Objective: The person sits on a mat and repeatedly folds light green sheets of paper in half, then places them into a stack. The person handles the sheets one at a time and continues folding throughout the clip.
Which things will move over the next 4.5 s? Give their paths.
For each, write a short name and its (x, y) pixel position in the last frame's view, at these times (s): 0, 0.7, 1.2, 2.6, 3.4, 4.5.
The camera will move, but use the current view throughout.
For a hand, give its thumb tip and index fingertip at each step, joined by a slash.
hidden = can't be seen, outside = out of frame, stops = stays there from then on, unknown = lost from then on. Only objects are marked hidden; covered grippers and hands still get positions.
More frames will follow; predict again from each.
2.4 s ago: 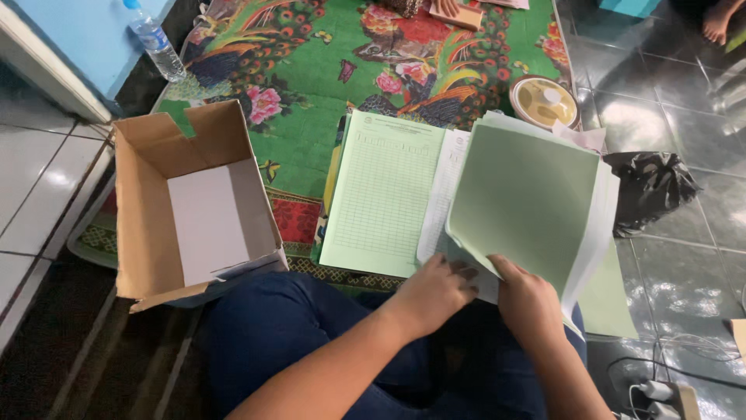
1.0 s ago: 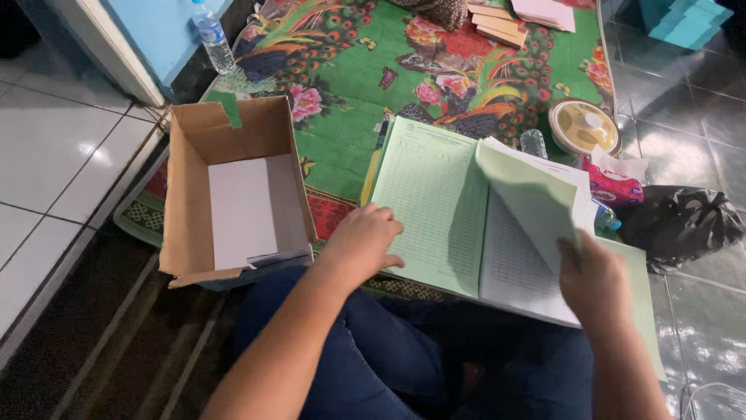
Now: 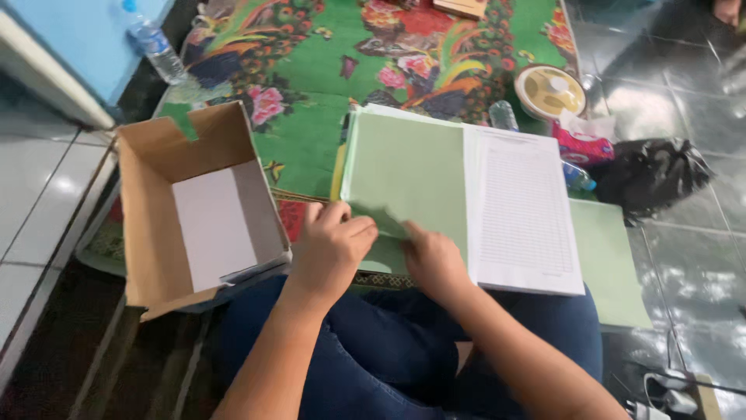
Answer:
bundle of light green and white paper sheets: (408, 187) (529, 201) (529, 209) (563, 126) (527, 201) (404, 188)
left hand: (374, 229)/(370, 231) (485, 291)/(474, 279) (481, 267)/(478, 277) (492, 256)/(492, 262) (489, 259)/(495, 264) (356, 273)/(341, 264)
right hand: (402, 243)/(404, 226) (549, 263)/(527, 250) (522, 292)/(514, 262) (635, 152)/(637, 160) (535, 270)/(523, 252) (405, 253)/(392, 246)

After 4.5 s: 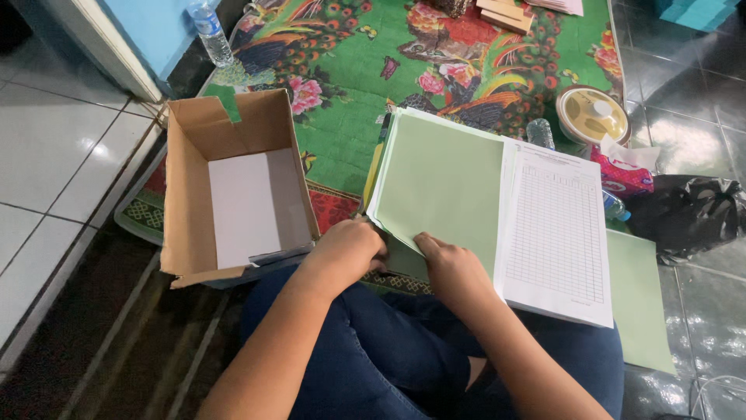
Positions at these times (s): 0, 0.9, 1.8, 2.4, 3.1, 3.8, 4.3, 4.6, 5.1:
bundle of light green and white paper sheets: (441, 192) (440, 192) (559, 216) (562, 204) (442, 190) (440, 189) (441, 189) (438, 189) (450, 202)
left hand: (383, 270)/(369, 259) (389, 253)/(386, 251) (507, 297)/(502, 295) (487, 251)/(487, 246) (388, 282)/(382, 256) (382, 264)/(376, 267) (366, 250)/(368, 255) (380, 257)/(374, 253) (382, 231)/(383, 231)
right hand: (433, 257)/(420, 248) (412, 269)/(411, 246) (573, 298)/(550, 270) (607, 259)/(612, 266) (433, 254)/(431, 253) (434, 258)/(431, 253) (443, 253)/(441, 248) (436, 259)/(431, 252) (427, 268)/(422, 257)

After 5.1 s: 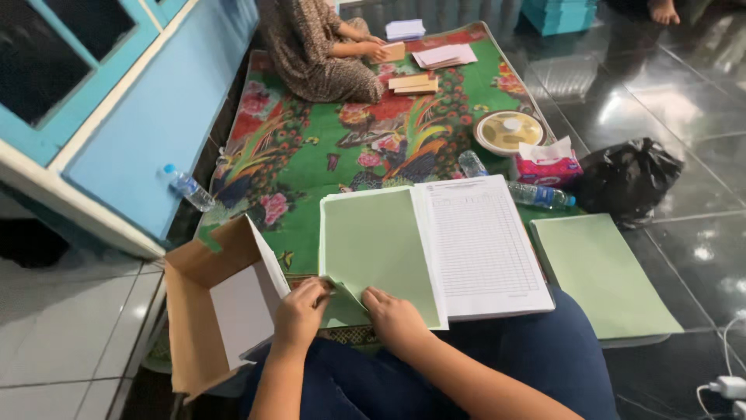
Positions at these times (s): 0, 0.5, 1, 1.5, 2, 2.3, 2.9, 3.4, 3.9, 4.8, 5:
bundle of light green and white paper sheets: (378, 254) (501, 169) (497, 237) (474, 237) (467, 240) (471, 247) (472, 245) (468, 251) (379, 191) (360, 249) (426, 196)
left hand: (329, 296)/(328, 296) (373, 305)/(369, 297) (364, 304)/(362, 308) (455, 314)/(443, 304) (451, 321)/(442, 317) (448, 319)/(445, 324) (463, 338)/(455, 325) (455, 312)/(448, 321) (357, 329)/(344, 304) (336, 282)/(337, 280) (440, 288)/(435, 284)
right hand: (378, 314)/(369, 306) (544, 215)/(534, 201) (497, 297)/(479, 287) (487, 302)/(467, 283) (486, 303)/(465, 290) (498, 314)/(470, 293) (490, 311)/(468, 297) (493, 325)/(468, 295) (419, 253)/(399, 237) (375, 291)/(377, 272) (476, 206)/(480, 198)

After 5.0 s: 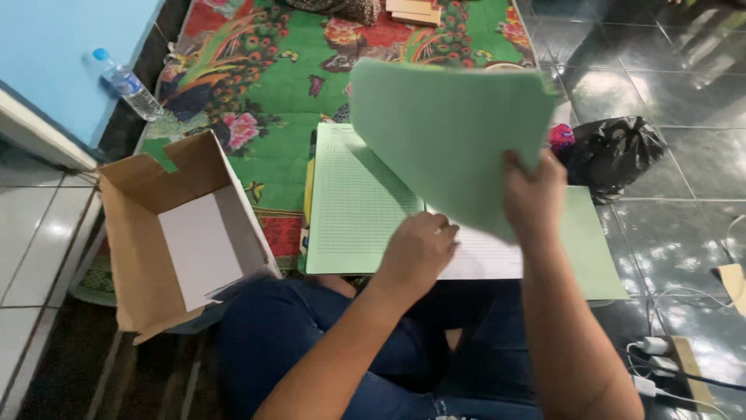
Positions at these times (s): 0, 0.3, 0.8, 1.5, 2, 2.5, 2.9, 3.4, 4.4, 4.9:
bundle of light green and white paper sheets: (452, 138) (501, 169) (483, 194) (365, 186) (362, 196) (508, 133) (489, 196) (484, 191) (484, 184) (368, 192)
left hand: (456, 240)/(450, 236) (458, 277)/(446, 272) (449, 259)/(445, 252) (329, 274)/(322, 288) (328, 282)/(324, 288) (430, 251)/(440, 260) (442, 267)/(434, 266) (445, 276)/(439, 276) (401, 250)/(394, 244) (326, 270)/(320, 273)
right hand: (509, 155)/(513, 146) (515, 237)/(491, 223) (507, 253)/(496, 239) (371, 238)/(362, 234) (365, 264)/(357, 257) (575, 153)/(575, 176) (504, 255)/(482, 239) (497, 260)/(477, 246) (507, 245)/(512, 248) (373, 251)/(361, 247)

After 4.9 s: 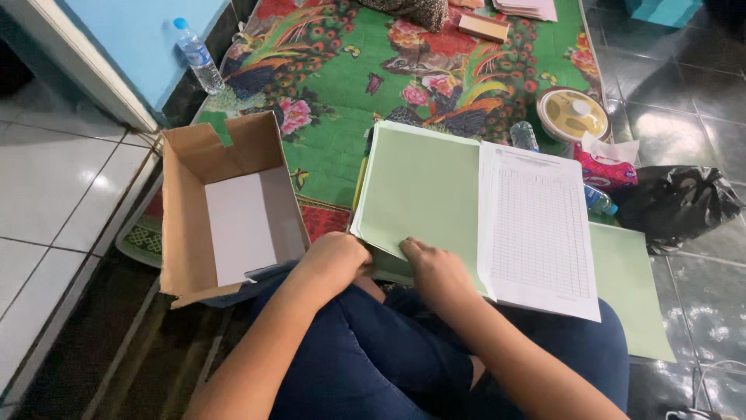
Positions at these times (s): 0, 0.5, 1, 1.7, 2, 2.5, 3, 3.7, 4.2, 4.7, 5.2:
bundle of light green and white paper sheets: (422, 198) (424, 202) (424, 203) (427, 194) (424, 213) (544, 150) (548, 231) (426, 203) (626, 152) (556, 227) (456, 155)
left hand: (366, 270)/(360, 271) (363, 266)/(373, 266) (363, 269)/(368, 273) (362, 272)/(366, 274) (368, 277)/(365, 272) (528, 257)/(529, 255) (496, 291)/(495, 298) (364, 271)/(354, 274) (517, 274)/(501, 273) (505, 284)/(507, 288) (378, 278)/(369, 256)
right hand: (417, 259)/(406, 253) (417, 268)/(406, 258) (409, 280)/(401, 261) (424, 261)/(412, 246) (412, 283)/(401, 273) (619, 182)/(620, 183) (538, 308)/(526, 279) (413, 265)/(407, 263) (698, 190)/(704, 201) (531, 307)/(530, 274) (453, 224)/(435, 212)

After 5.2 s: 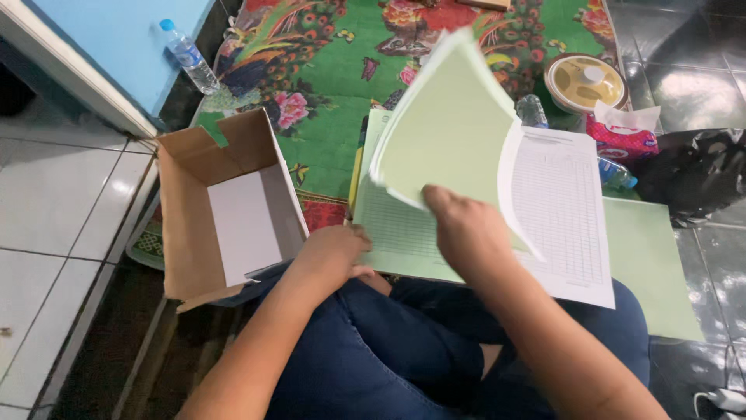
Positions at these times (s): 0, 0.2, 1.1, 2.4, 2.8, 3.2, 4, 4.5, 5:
bundle of light green and white paper sheets: (449, 140) (426, 185) (735, 123) (426, 192) (733, 104) (568, 206) (535, 141) (416, 186) (600, 137)
left hand: (379, 271)/(370, 249) (366, 268)/(353, 255) (514, 294)/(491, 274) (380, 243)/(373, 249) (520, 286)/(503, 277) (504, 290)/(494, 283) (381, 270)/(369, 242) (376, 237)/(366, 242) (503, 294)/(497, 273)
right hand: (450, 213)/(431, 201) (422, 256)/(409, 247) outside (413, 264)/(409, 247) outside (567, 280)/(545, 258) (565, 195)/(563, 172) (401, 259)/(403, 245) (673, 229)/(632, 181)

